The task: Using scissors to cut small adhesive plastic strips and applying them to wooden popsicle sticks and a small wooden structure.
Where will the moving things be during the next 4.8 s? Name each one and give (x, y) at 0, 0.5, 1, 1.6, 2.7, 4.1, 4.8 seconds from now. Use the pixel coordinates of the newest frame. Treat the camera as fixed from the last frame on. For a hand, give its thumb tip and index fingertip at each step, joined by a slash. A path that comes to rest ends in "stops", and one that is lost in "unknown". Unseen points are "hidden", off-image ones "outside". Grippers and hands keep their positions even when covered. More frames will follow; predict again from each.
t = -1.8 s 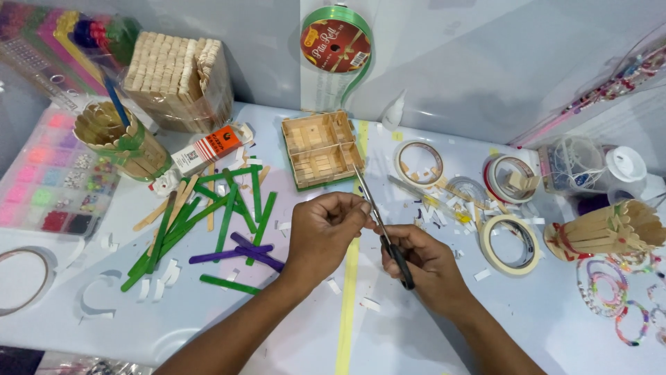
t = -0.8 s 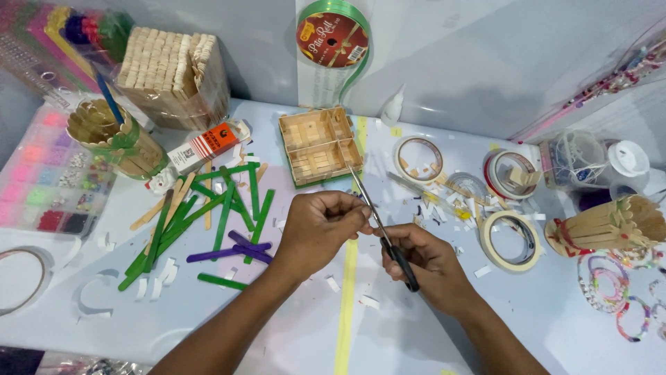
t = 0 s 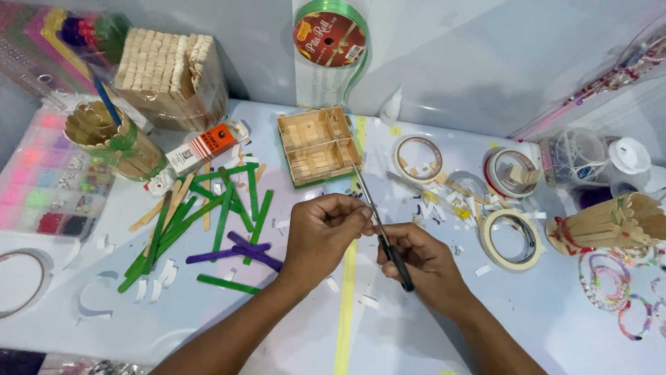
left hand: (368, 211)/(370, 214) (363, 220)/(368, 219) (362, 219)/(364, 225) (358, 227)/(365, 230) (366, 211)/(370, 215) (368, 221)/(374, 224) (370, 220)/(374, 225)

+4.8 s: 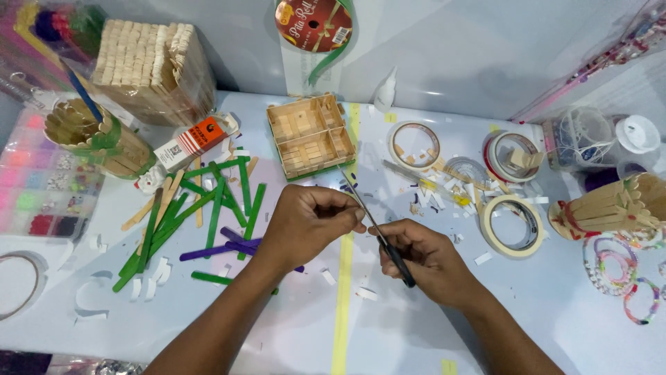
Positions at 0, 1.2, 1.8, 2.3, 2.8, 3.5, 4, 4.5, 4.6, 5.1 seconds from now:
black-handled scissors: (375, 226) (408, 201) (427, 198) (396, 215) (376, 225) stops
tiny purple stick piece: (365, 214) (385, 232) (392, 220) (365, 198) stops
left hand: (361, 213)/(365, 217) (373, 230)/(383, 233) (392, 223)/(391, 220) (361, 201)/(364, 200) (362, 199)/(365, 197) (361, 199)/(366, 199) (360, 198)/(365, 202) stops
right hand: (383, 266)/(372, 234) (389, 238)/(398, 208) (395, 225)/(414, 201) (383, 245)/(385, 220) (366, 255)/(366, 229) (365, 253)/(363, 228) (369, 253)/(365, 229) (372, 255)/(366, 231) stops

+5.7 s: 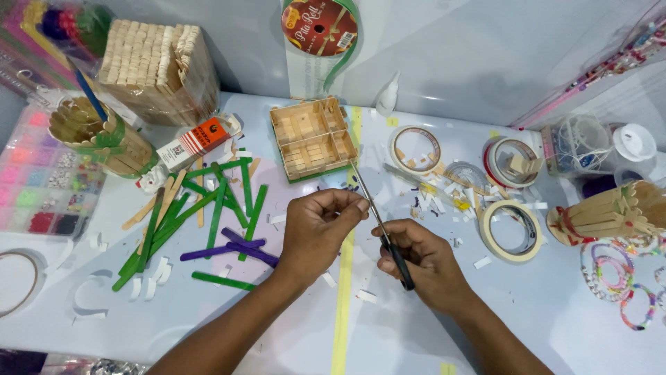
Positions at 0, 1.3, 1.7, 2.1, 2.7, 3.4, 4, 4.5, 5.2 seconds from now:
left hand: (366, 202)/(367, 209) (364, 210)/(366, 214) (363, 213)/(366, 217) (364, 214)/(367, 215) (366, 207)/(368, 210) (362, 213)/(366, 211) (362, 213)/(365, 211) (361, 211)/(365, 210) (365, 216)/(370, 214)

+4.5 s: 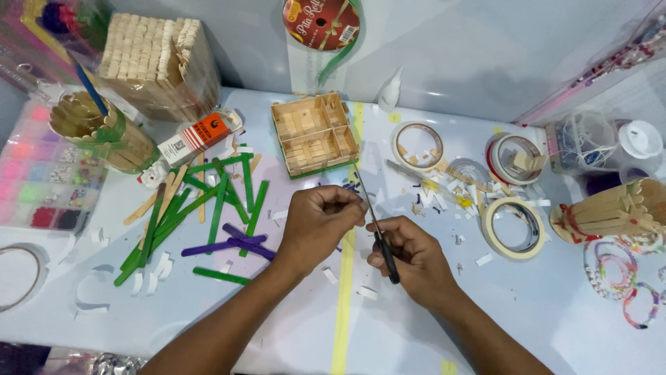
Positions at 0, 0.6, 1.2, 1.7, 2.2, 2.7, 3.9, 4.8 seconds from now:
left hand: (362, 208)/(367, 207) (366, 212)/(371, 210) (367, 216)/(370, 215) (365, 220)/(368, 217) (378, 210)/(379, 206) (370, 215)/(373, 213) (367, 223)/(369, 219) (372, 213)/(375, 211)
right hand: (369, 257)/(367, 228) (380, 265)/(378, 235) (378, 268)/(377, 237) (382, 268)/(380, 238) (375, 256)/(379, 224) (371, 261)/(372, 229) (377, 265)/(379, 234) (380, 260)/(382, 230)

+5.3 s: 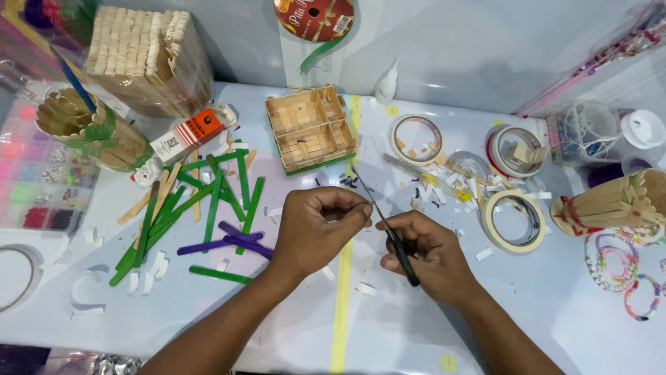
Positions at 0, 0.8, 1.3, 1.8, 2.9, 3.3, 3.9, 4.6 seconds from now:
black-handled scissors: (386, 224) (390, 219) (384, 227) (381, 228) (382, 231) (411, 199) (420, 192) (419, 188)
left hand: (367, 209)/(369, 205) (360, 204)/(365, 200) (359, 209)/(364, 204) (360, 213)/(363, 208) (361, 215)/(361, 211) (337, 197)/(341, 192) (318, 190)/(330, 183) (322, 198)/(336, 195)
right hand: (379, 258)/(380, 227) (386, 258)/(381, 227) (383, 266)/(377, 235) (385, 267)/(377, 239) (386, 269)/(383, 239) (405, 231)/(409, 202) (409, 223)/(415, 197) (412, 218)/(420, 193)

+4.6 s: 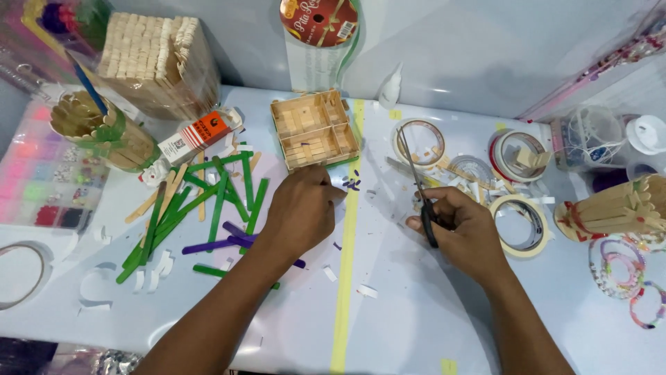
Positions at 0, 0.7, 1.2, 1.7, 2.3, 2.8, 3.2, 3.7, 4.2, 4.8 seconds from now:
black-handled scissors: (420, 190) (426, 187) (403, 215) (397, 220) (401, 201) stops
tiny purple stick sliver: hidden hidden hidden hidden (347, 182) (364, 184) (369, 201) (371, 203) (369, 204) (375, 204)
left hand: (326, 199)/(339, 196) (337, 197)/(341, 195) (307, 160)/(311, 153) (274, 142)/(276, 132) (282, 147)/(285, 137) (328, 179)/(337, 167) (364, 203)/(375, 194) (371, 208)/(371, 205) (366, 205)/(370, 207) (369, 205)/(376, 205)
right hand: (414, 220)/(423, 196) (420, 217)/(434, 192) (429, 232)/(427, 210) (436, 238)/(431, 217) (357, 182)/(351, 176) (368, 178)/(362, 183) (376, 202)/(366, 207) (380, 214)/(372, 202) (374, 208)/(368, 202) (382, 209)/(380, 206)

